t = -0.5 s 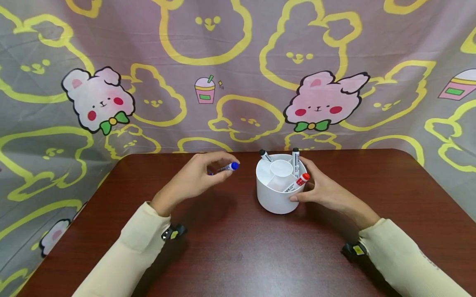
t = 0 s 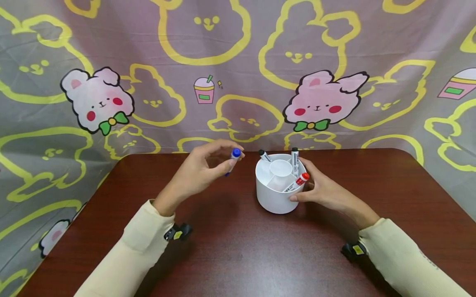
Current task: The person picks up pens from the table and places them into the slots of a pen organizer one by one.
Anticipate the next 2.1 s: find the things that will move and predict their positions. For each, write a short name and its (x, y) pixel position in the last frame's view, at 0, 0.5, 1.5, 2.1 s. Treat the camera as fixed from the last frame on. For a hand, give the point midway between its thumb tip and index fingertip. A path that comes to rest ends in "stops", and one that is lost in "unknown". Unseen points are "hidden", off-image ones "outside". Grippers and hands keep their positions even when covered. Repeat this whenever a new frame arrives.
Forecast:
white marker with blue cap: (233, 161) (247, 159) (266, 176) (270, 182)
left hand: (240, 158) (250, 160) (273, 180) (275, 186)

